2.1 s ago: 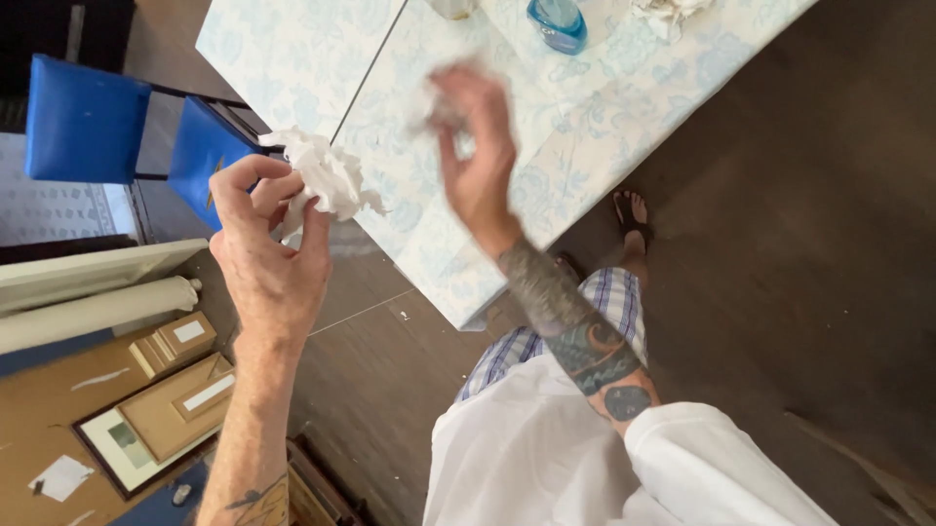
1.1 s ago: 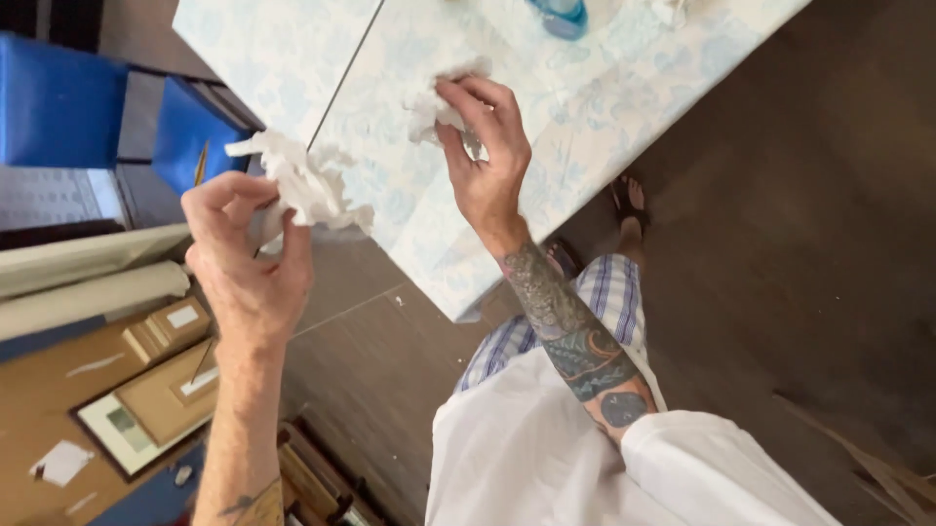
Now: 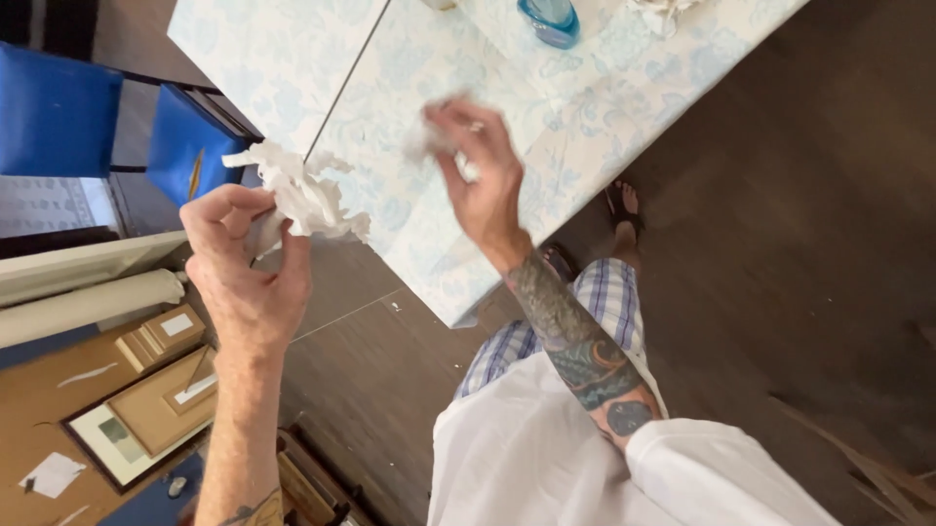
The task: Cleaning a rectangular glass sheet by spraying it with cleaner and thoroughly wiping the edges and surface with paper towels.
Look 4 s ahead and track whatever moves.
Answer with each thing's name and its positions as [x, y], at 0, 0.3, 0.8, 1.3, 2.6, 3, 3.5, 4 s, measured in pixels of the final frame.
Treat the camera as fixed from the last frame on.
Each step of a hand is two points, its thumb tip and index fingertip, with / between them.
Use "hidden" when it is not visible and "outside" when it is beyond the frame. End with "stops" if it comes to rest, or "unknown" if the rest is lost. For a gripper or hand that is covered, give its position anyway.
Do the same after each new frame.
rectangular clear glass sheet: [388, 187] [391, 189] [391, 186] [387, 190] [434, 145] [425, 158] [430, 172] [408, 201]
ragged white paper towel: [300, 194] [302, 200] [298, 198] [299, 194] [363, 160] [357, 161] [352, 180] [343, 185]
crumpled white paper towel: [434, 134] [399, 160] [398, 164] [396, 188] [465, 39] outside [534, 93] [445, 160]
left hand: [290, 223]/[263, 206] [289, 225]/[264, 210] [292, 225]/[255, 206] [293, 226]/[255, 206] [356, 183]/[327, 152] [354, 169]/[325, 159] [334, 214]/[310, 190] [347, 196]/[332, 182]
right hand: [436, 132]/[435, 107] [402, 154]/[391, 131] [411, 156]/[398, 134] [418, 181]/[404, 156] [449, 1]/[448, 25] outside [513, 105]/[535, 74] [439, 165]/[449, 144]

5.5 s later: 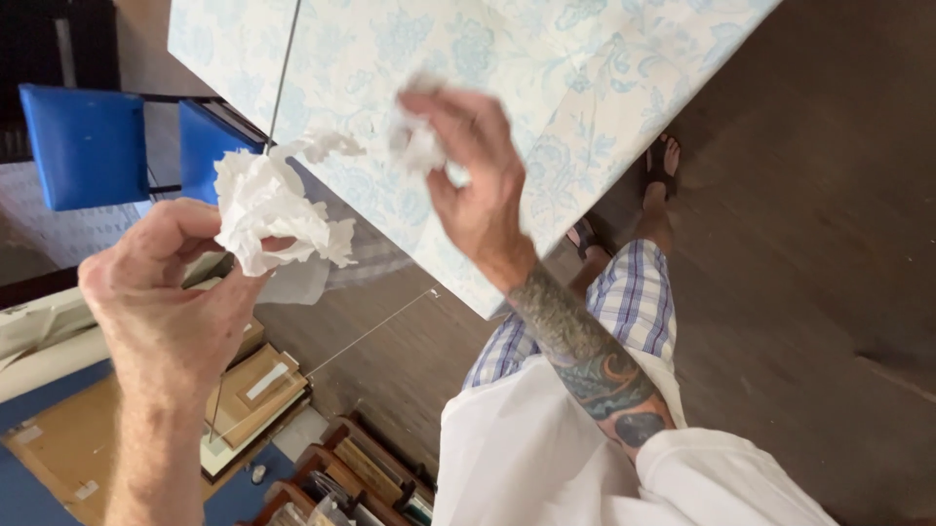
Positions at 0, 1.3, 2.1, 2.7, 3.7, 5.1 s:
crumpled white paper towel: [418, 134] [411, 152] [425, 148] [420, 151] [418, 154] [429, 159]
left hand: [288, 243]/[245, 226] [289, 249]/[248, 231] [283, 237]/[242, 244] [278, 233]/[236, 251] [283, 242]/[237, 246] [281, 241]/[241, 230]
right hand: [423, 135]/[416, 100] [399, 162]/[398, 126] [412, 124]/[408, 97] [413, 138]/[408, 102] [409, 135]/[400, 108] [411, 172]/[406, 127]

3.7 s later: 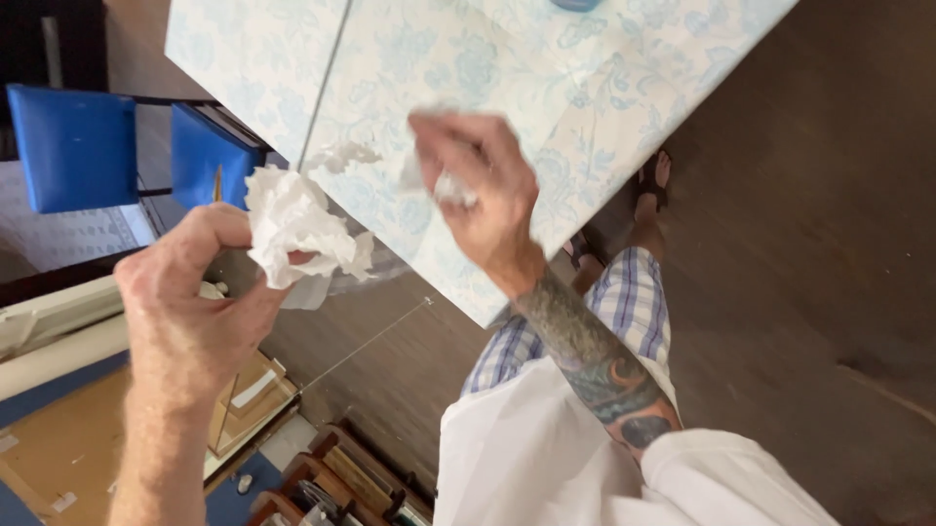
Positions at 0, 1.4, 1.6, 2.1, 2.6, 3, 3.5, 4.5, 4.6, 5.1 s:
rectangular clear glass sheet: [392, 200] [396, 199] [396, 205] [389, 202] [395, 185] [417, 180] [424, 181] [427, 200] [412, 192] [398, 234]
ragged white paper towel: [301, 229] [300, 223] [297, 217] [292, 217] [289, 220] [292, 226] [310, 254] [309, 235] [311, 228] [318, 211]
crumpled white paper towel: [436, 168] [444, 173] [449, 132] [441, 122] [429, 196] [643, 42] stops
crumpled off-white paper towel: hidden hidden hidden hidden hidden outside outside [646, 49] [609, 99] [493, 102]
left hand: [304, 254]/[261, 259] [302, 254]/[263, 243] [299, 244]/[261, 228] [297, 246]/[258, 232] [276, 253]/[247, 232] [294, 261]/[258, 236] [292, 279]/[279, 259] [289, 265]/[271, 250] [311, 251]/[277, 238] [318, 236]/[276, 234]
right hand: [429, 150]/[422, 125] [426, 185]/[426, 142] [438, 151]/[447, 101] [425, 149]/[423, 100] [451, 251]/[429, 196] [667, 26]/[663, 4] outside [652, 52]/outside [604, 109]/[608, 59] [466, 127]/[480, 107]

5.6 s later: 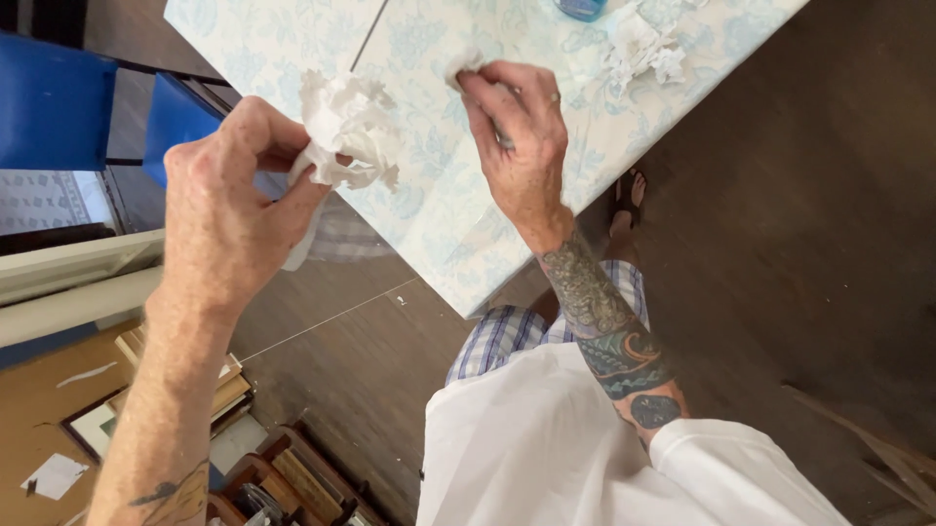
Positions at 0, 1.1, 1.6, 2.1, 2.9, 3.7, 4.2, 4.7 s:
rectangular clear glass sheet: [409, 175] [416, 147] [413, 142] [413, 141] [412, 135] [422, 128] stops
ragged white paper towel: [348, 134] [337, 135] [333, 134] [333, 136] [328, 132] [342, 126] [334, 130] [303, 148]
crumpled off-white paper towel: [475, 85] [454, 53] [477, 37] [448, 74] [460, 42] [460, 39] [461, 78] hidden
left hand: [336, 163]/[307, 152] [323, 155]/[293, 156] [329, 159]/[289, 156] [325, 157]/[290, 156] [322, 157]/[284, 153] [322, 154]/[294, 150] [333, 159]/[294, 154] [303, 195]/[269, 153]
right hand: [464, 95]/[466, 74] [446, 82]/[450, 58] [471, 54]/[475, 30] [439, 102]/[438, 84] [454, 70]/[457, 56] [457, 57]/[462, 37] [474, 97]/[471, 73] unknown

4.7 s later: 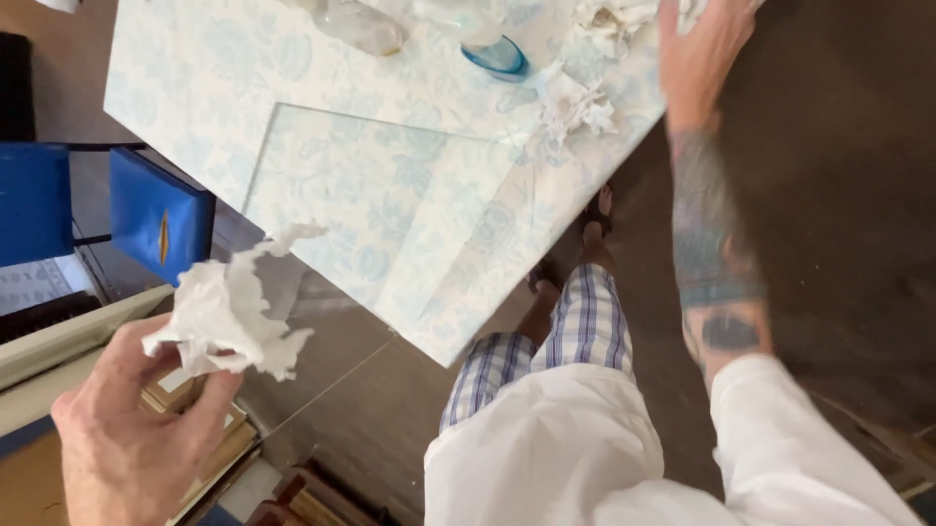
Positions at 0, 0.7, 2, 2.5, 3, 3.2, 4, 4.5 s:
rectangular clear glass sheet: [358, 256] [328, 294] [348, 309] [351, 310] [353, 317] [352, 311] stops
ragged white paper towel: [234, 314] [240, 307] [258, 311] [261, 318] stops
crumpled white paper towel: [573, 107] [462, 186] [332, 211] [347, 149] [429, 182] [446, 195] [353, 129] [424, 154]
left hand: [240, 362]/[199, 329] [226, 335]/[218, 308] [226, 326]/[224, 331] [237, 337]/[238, 334] stops

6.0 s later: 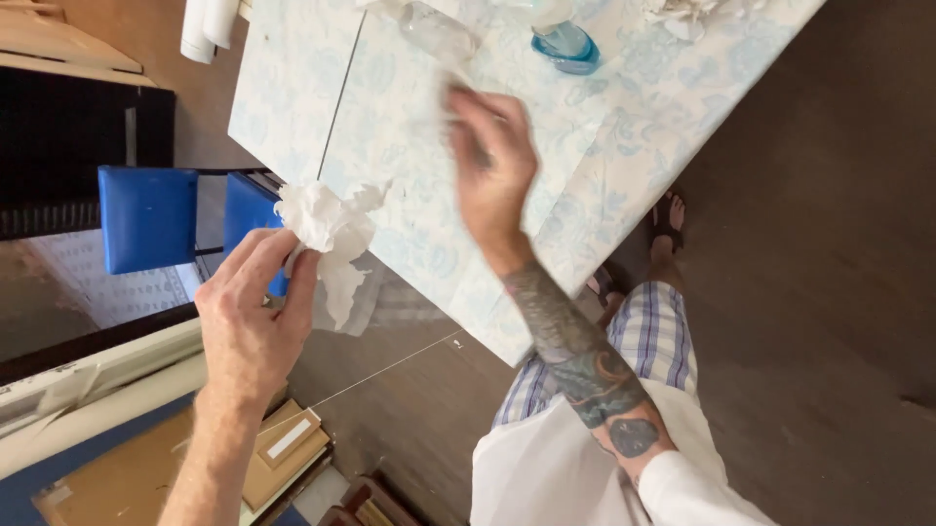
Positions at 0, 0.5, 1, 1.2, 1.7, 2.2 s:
rectangular clear glass sheet: [424, 212] [422, 214] [422, 222] [412, 218] [398, 233] [408, 218]
ragged white paper towel: [329, 234] [315, 233] [321, 234] [306, 244] [307, 263] [323, 245]
crumpled white paper towel: [456, 95] [484, 152] [389, 153] [554, 202] [520, 219] [523, 229]
left hand: [305, 242]/[310, 252] [301, 247]/[302, 243] [305, 246]/[309, 242] [295, 263]/[281, 229] [265, 278]/[287, 263] [304, 276]/[301, 254]
right hand: [471, 127]/[469, 114] [478, 169]/[470, 148] [397, 185]/[396, 175] [542, 202]/[552, 182] [520, 214]/[531, 187] [526, 218]/[533, 198]

